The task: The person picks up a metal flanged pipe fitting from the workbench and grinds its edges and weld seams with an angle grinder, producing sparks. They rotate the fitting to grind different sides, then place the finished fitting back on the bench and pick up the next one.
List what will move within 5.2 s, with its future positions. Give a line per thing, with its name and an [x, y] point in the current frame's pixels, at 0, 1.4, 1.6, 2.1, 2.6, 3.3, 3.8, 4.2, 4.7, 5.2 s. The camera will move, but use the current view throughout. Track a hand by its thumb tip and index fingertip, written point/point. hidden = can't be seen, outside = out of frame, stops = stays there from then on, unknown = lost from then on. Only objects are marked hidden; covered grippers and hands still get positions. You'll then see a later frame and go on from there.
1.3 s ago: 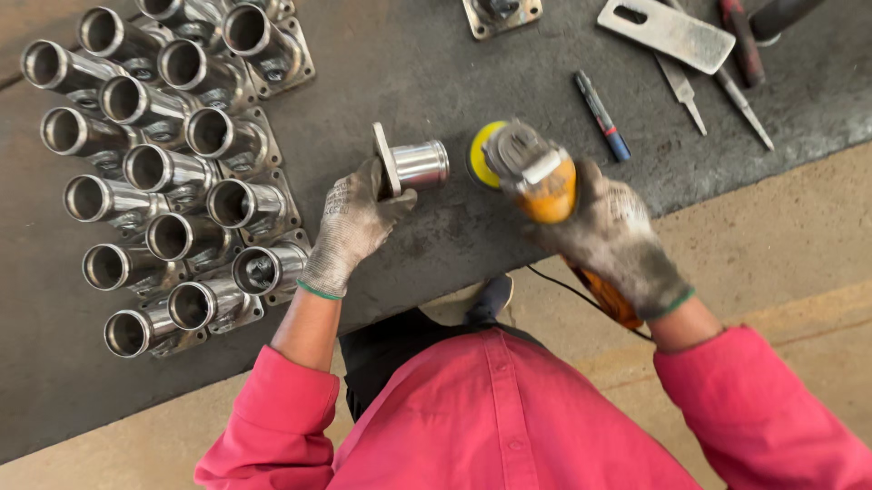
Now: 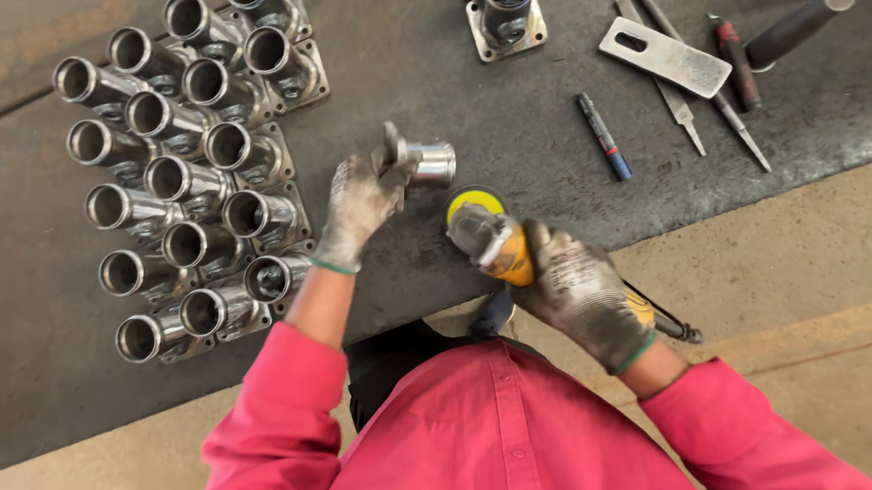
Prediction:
steel flanged pipe fitting: [420, 162] [420, 175] [421, 173] [396, 181] [401, 183] [404, 183] [388, 177] [399, 182] [388, 178] [389, 183]
yellow angle grinder: [515, 259] [531, 228] [516, 260] [562, 247] [513, 235] [499, 272] [485, 223] [499, 265] [479, 244] [499, 223]
left hand: [418, 164]/[402, 167] [428, 198]/[411, 181] [424, 196]/[412, 182] [359, 155]/[383, 156] [375, 157]/[393, 161] [367, 159]/[388, 168] [364, 161]/[382, 165] [361, 161]/[384, 169] [360, 162]/[375, 162] [360, 162]/[381, 175]
right hand: [511, 286]/[531, 234] [526, 264]/[546, 201] [513, 285]/[538, 235] [530, 271]/[559, 209] [487, 266]/[508, 203] [483, 305]/[491, 236] [462, 260]/[475, 194] [486, 298]/[495, 227] [465, 284]/[478, 213] [483, 261]/[493, 195]

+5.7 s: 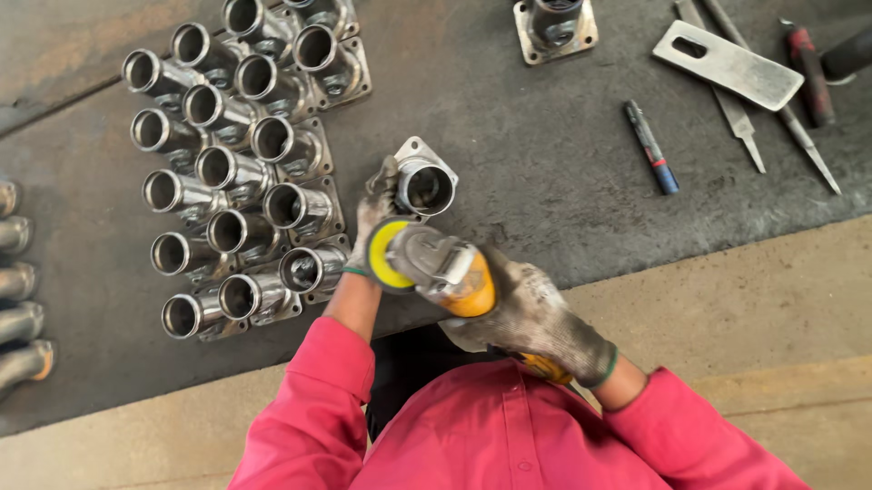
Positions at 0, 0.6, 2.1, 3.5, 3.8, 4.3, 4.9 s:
steel flanged pipe fitting: [424, 181] [414, 184] [436, 189] [421, 202] [423, 215] [433, 212] [461, 222]
yellow angle grinder: [467, 290] [624, 222] [597, 240] [574, 229] [626, 213] [646, 210] [642, 204]
left hand: [389, 158]/[404, 164] [402, 225]/[373, 180] [426, 215]/[426, 158] [444, 219]/[408, 176] [419, 228]/[361, 191] [458, 227]/[408, 173] [414, 183]/[450, 174]
right hand: [456, 330]/[467, 269] [643, 222]/[599, 193] [575, 255]/[589, 205] [546, 237]/[563, 190] [634, 206]/[603, 184] [671, 203]/[622, 183] [674, 195]/[619, 175]

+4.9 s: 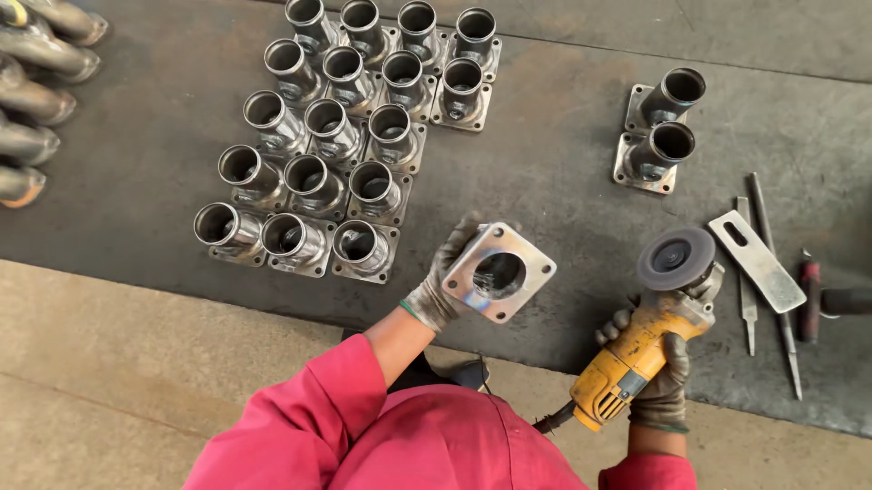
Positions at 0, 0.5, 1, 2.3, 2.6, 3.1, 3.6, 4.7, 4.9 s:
yellow angle grinder: [643, 333] [643, 333] [641, 333] [628, 338] [603, 339] [574, 336] [579, 340] [560, 330] [581, 351]
left hand: [470, 219]/[506, 228] [468, 214]/[501, 224] [457, 211]/[490, 216] [493, 264]/[492, 224] [495, 267]/[495, 227] [502, 271]/[498, 230] stops
right hand: [674, 339]/[632, 301] [668, 338]/[630, 298] [666, 339]/[629, 297] [639, 334]/[613, 308] [572, 349]/[604, 311] [542, 353]/[585, 310] [544, 354]/[591, 309] [529, 350]/[579, 300] [546, 366]/[593, 318]

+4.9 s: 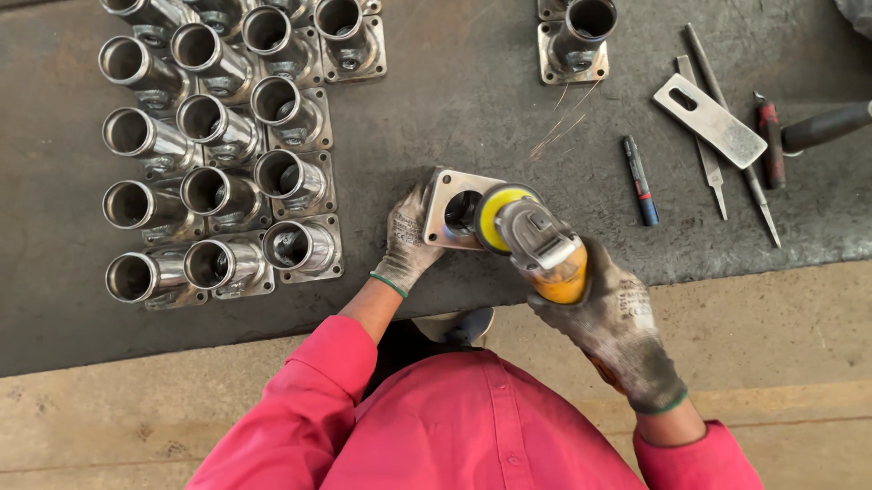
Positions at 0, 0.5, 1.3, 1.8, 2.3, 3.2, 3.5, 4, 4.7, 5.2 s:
steel flanged pipe fitting: [459, 211] [463, 211] [443, 211] [436, 211] [443, 211] [431, 218] [461, 197] [445, 209] stops
yellow angle grinder: [557, 275] [569, 267] [538, 262] [532, 263] [539, 253] [518, 250] [498, 277] [549, 265] [554, 286] [597, 295]
left hand: [463, 217]/[448, 176] [461, 217]/[447, 174] [456, 218]/[446, 180] [459, 218]/[448, 178] [475, 233]/[453, 182] [459, 217]/[443, 173] [457, 214]/[444, 176] [459, 218]/[445, 180] [452, 219]/[436, 185] [450, 218]/[437, 186]
right hand: [527, 301]/[560, 238] [536, 296]/[576, 228] [508, 295]/[541, 241] [507, 298]/[538, 239] [510, 283]/[546, 221] [493, 282]/[527, 219] [485, 316]/[498, 238] [522, 298]/[556, 233] [524, 316]/[550, 253] [570, 318]/[584, 271]

